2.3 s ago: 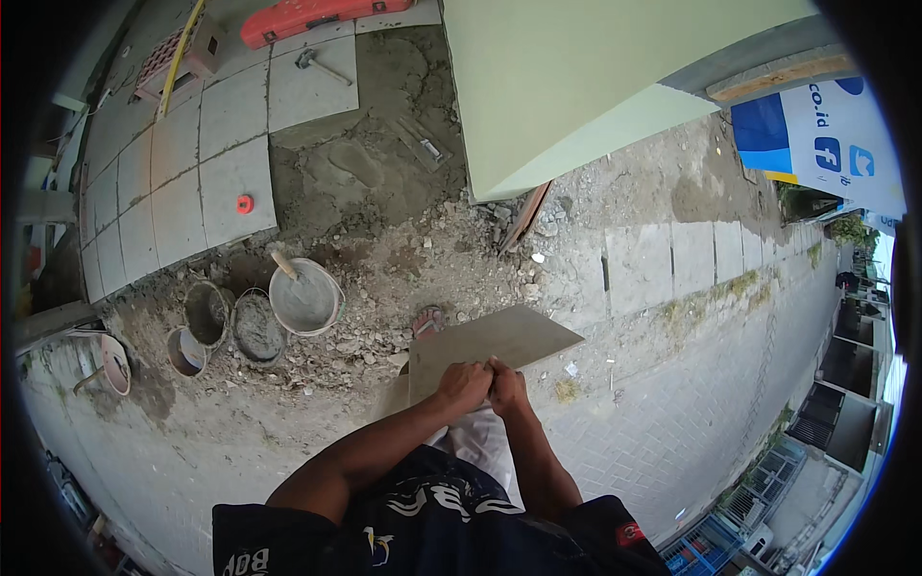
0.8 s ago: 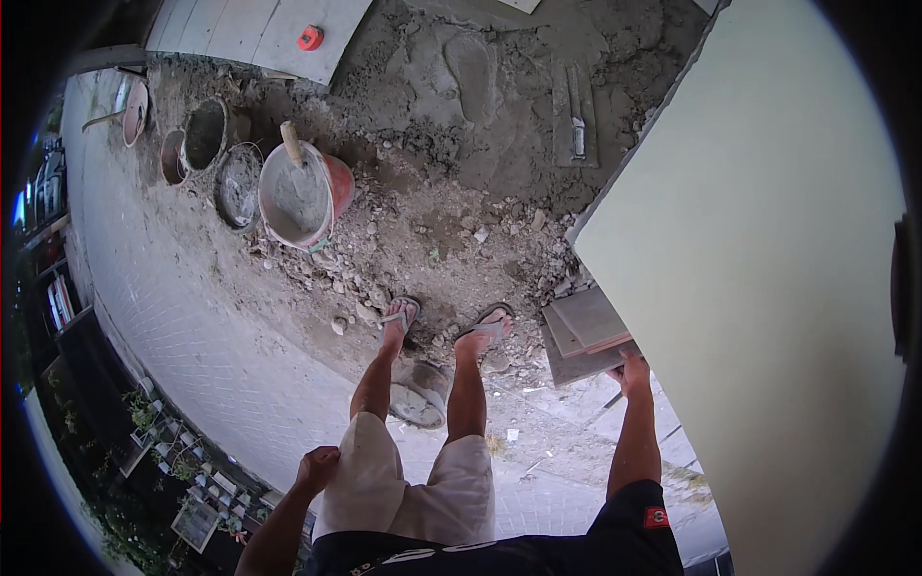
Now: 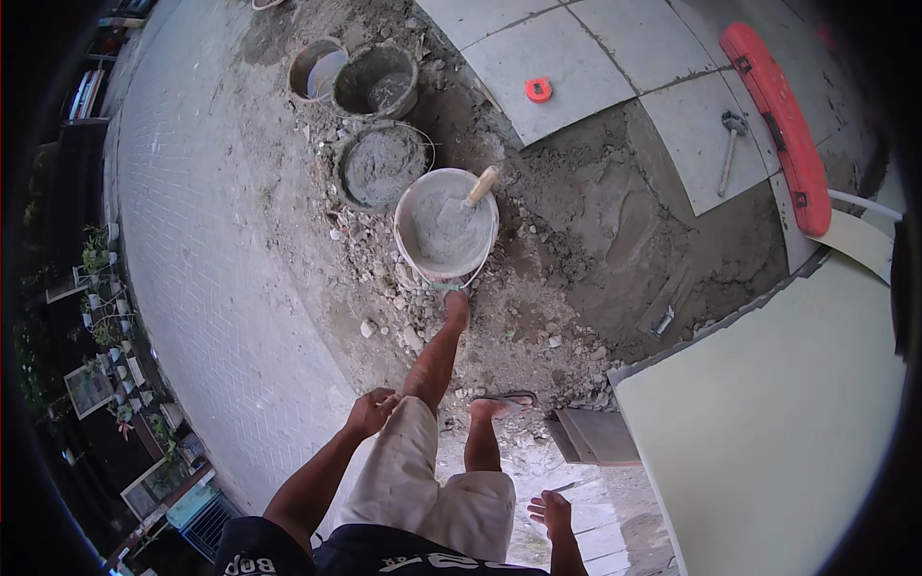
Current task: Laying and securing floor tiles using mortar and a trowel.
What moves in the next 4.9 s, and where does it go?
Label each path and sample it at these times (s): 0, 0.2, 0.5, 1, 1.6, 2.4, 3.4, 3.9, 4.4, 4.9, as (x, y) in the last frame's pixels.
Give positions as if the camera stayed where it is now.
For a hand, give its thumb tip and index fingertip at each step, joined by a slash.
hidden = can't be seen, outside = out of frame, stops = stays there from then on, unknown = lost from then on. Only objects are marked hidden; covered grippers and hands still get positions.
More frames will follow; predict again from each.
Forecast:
dark bucket of wet mortar: (383, 167) (383, 167) (383, 167) (383, 167) (383, 167) (383, 167) (368, 159) (362, 176) (327, 179) (602, 210)
left hand: (395, 398)/(393, 397) (412, 347)/(412, 345) (435, 311)/(437, 316) (445, 288)/(447, 297) (417, 230)/(430, 242) (435, 244)/(441, 258) (418, 134)/(424, 150) (320, 157)/(327, 170) (272, 170)/(284, 168) (567, 138)/(546, 155)
right hand: (543, 493)/(541, 493) (531, 479)/(529, 482) (507, 460)/(505, 465) (549, 436)/(550, 444) (591, 422)/(590, 427) (581, 417)/(580, 423) (468, 409)/(477, 423) (484, 434)/(479, 437) (435, 478)/(438, 485) (578, 447)/(569, 446)

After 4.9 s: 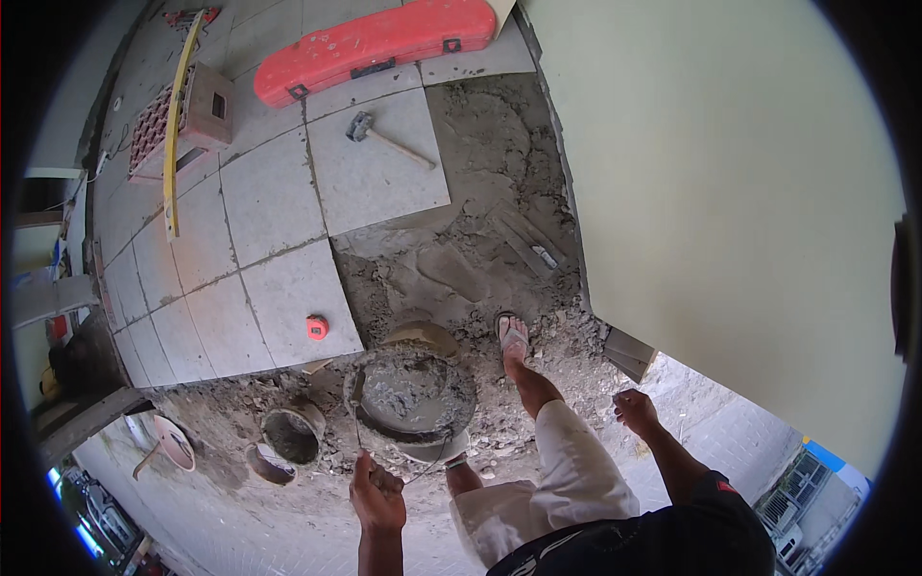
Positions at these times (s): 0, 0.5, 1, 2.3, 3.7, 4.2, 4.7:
dark bucket of wet mortar: (412, 392) (439, 292) (444, 299) (454, 308) (446, 293) (434, 297) (432, 300)
flat rectangular trowel: (529, 240) (529, 240) (526, 236) (484, 258) (481, 286) (528, 235) (542, 206)
left hand: (357, 452)/(368, 471) (421, 302)/(428, 322) (406, 332)/(419, 344) (394, 331)/(403, 326) (389, 328)/(396, 320) (382, 331)/(388, 317) (381, 330)/(387, 315)
right hand: (615, 398)/(615, 399) (574, 352)/(575, 352) (540, 251)/(546, 245) (482, 283)/(489, 269) (500, 298)/(508, 288) (547, 235)/(547, 247) (547, 217)/(559, 204)

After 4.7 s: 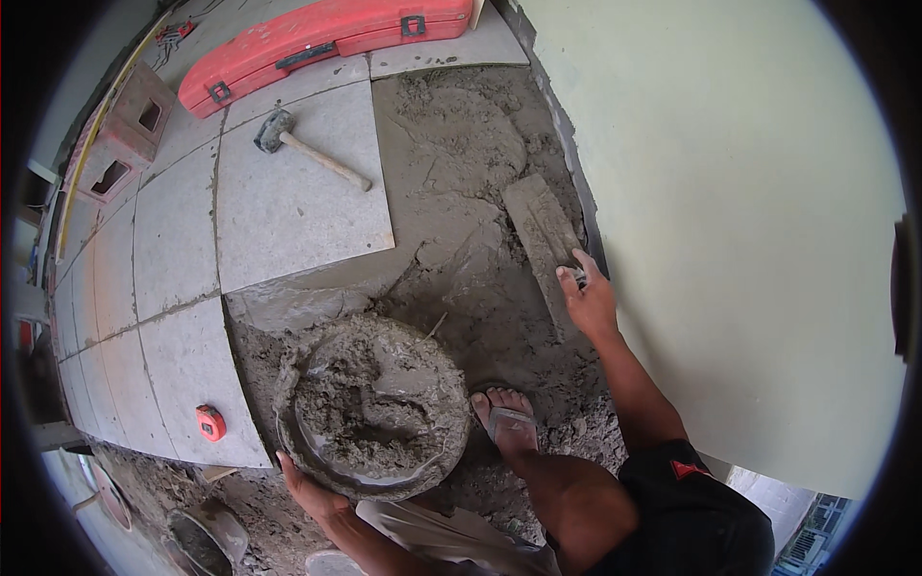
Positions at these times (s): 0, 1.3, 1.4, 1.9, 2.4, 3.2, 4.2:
dark bucket of wet mortar: (372, 408) (385, 392) (386, 391) (380, 402) (381, 400) (377, 403) (369, 415)
flat rectangular trowel: (549, 253) (481, 409) (470, 425) (423, 425) (535, 274) (534, 168) (440, 325)
left hand: (277, 452)/(294, 427) (282, 449)/(301, 427) (281, 447)/(301, 427) (282, 450)/(297, 428) (286, 447)/(303, 426) (284, 452)/(303, 428) (295, 434)/(311, 442)
right hand: (558, 270)/(574, 250) (478, 452)/(485, 425) (472, 463)/(484, 440) (466, 444)/(461, 410) (559, 277)/(542, 280) (538, 177)/(551, 175) (450, 355)/(454, 326)

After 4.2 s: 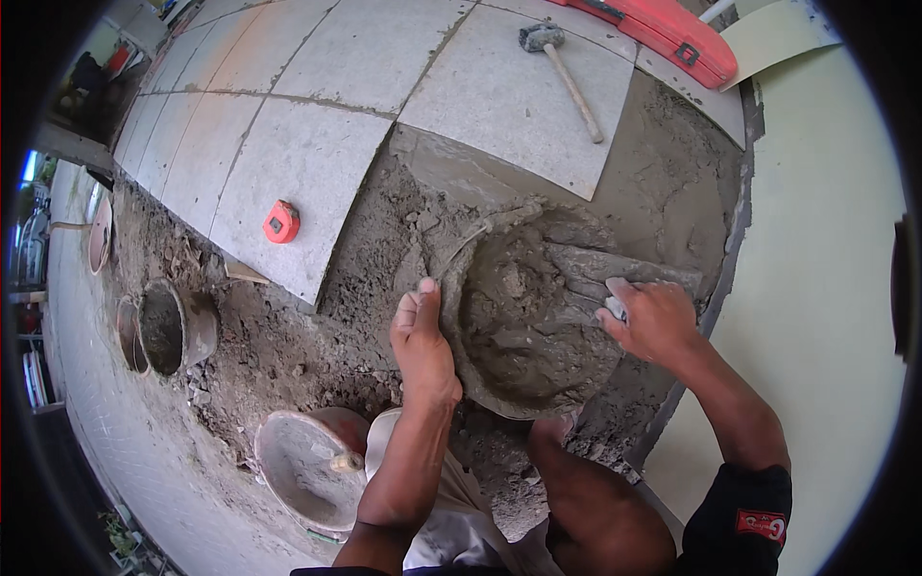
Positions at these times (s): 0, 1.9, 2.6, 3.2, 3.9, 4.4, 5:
dark bucket of wet mortar: (530, 312) (490, 312) (492, 311) (575, 315) (579, 312) (574, 307) (538, 306)
flat rectangular trowel: (617, 285) (700, 252) (686, 309) (663, 372) (607, 341) stops
left hand: (430, 279)/(442, 299) (367, 283)/(399, 269) (368, 283)/(401, 272) (471, 294)/(482, 297) (469, 292)/(483, 282) (445, 288)/(476, 284) (384, 290)/(425, 286)
right hand: (608, 314)/(624, 294) (700, 278)/(705, 282) (691, 316)/(691, 323) (669, 402)/(689, 392) (605, 366)/(624, 357) (592, 368)/(611, 360) (624, 382)/(635, 357)

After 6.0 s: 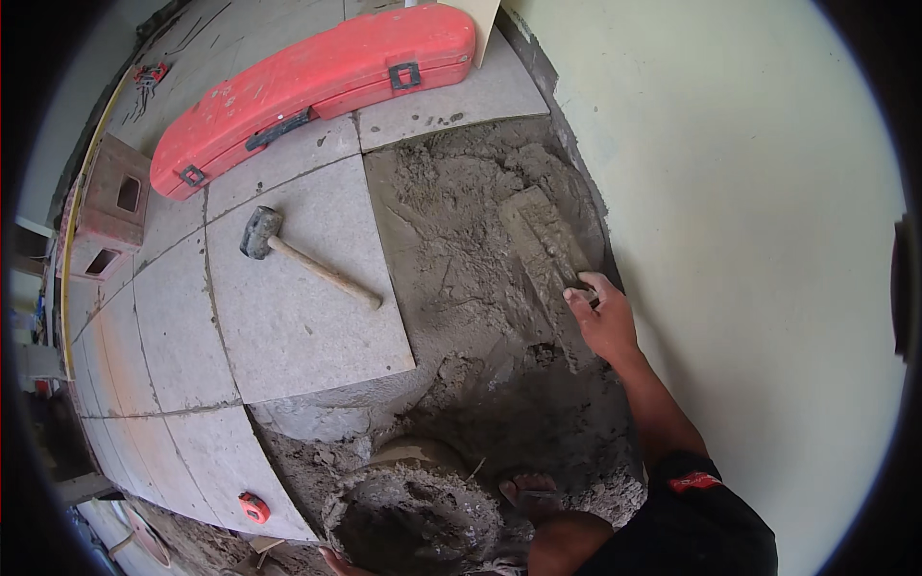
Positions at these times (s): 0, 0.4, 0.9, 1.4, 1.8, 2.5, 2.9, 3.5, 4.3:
dark bucket of wet mortar: (412, 514) (409, 506) (409, 508) (406, 507) (407, 509) (413, 504) (415, 504) (414, 504) (407, 495)
flat rectangular trowel: (555, 268) (552, 197) (562, 202) (531, 176) (544, 212) (548, 184) (562, 189) (531, 253) (577, 265)
left hand: (326, 551)/(329, 536) (320, 550)/(329, 532) (324, 543)/(333, 525) (321, 542)/(332, 522) (322, 543)/(335, 522) (325, 546)/(328, 528) (325, 544)/(326, 527) (325, 542)/(331, 524) (318, 538)/(333, 510)
right hand: (571, 289)/(582, 280) (554, 216)/(567, 214) (573, 208)/(577, 216) (540, 193)/(551, 196) (549, 213)/(559, 223) (550, 192)/(560, 199) (561, 190)/(566, 208) (533, 269)/(543, 260) (582, 276)/(596, 277)

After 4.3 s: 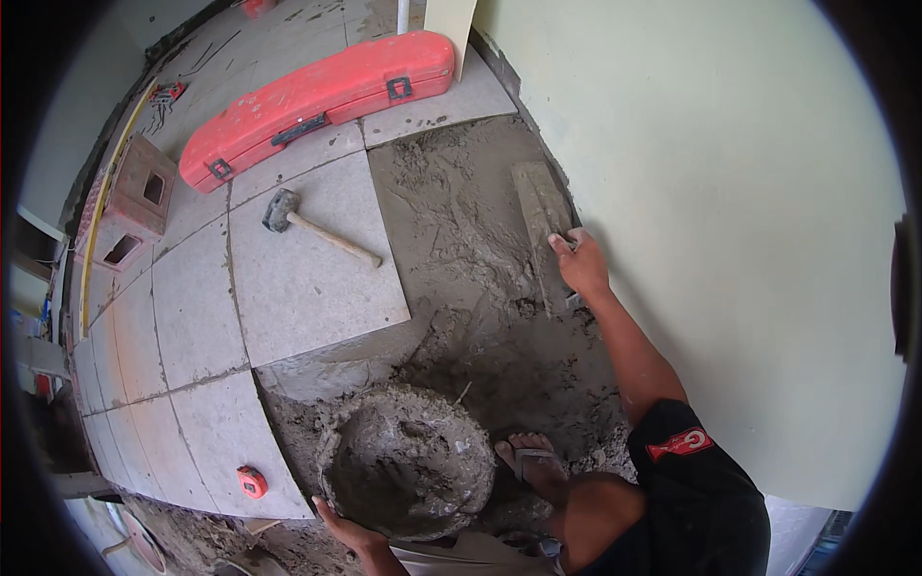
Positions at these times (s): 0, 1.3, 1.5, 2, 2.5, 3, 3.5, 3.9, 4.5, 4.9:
dark bucket of wet mortar: (405, 462) (418, 444) (405, 463) (415, 464) (418, 465) (414, 458) (404, 475) (395, 475) (407, 455) (413, 461)
flat rectangular trowel: (546, 232) (550, 240) (467, 199) (468, 218) (502, 206) (406, 362) (434, 379) (473, 413) (489, 421) (475, 399)
left hand: (314, 502)/(332, 480) (323, 495)/(336, 476) (322, 504)/(339, 486) (322, 505)/(341, 487) (325, 506)/(343, 486) (330, 496)/(348, 500) (342, 494)/(358, 496) (341, 506)/(363, 488) (338, 506)/(369, 481) (321, 516)/(351, 502)
right hand: (550, 238)/(565, 243) (535, 242)/(540, 254) (470, 200)/(475, 213) (471, 236)/(485, 225) (503, 205)/(518, 207) (450, 345)/(428, 309) (457, 397)/(448, 379) (485, 441)/(473, 414) (513, 423)/(498, 398) (513, 397)/(502, 376)

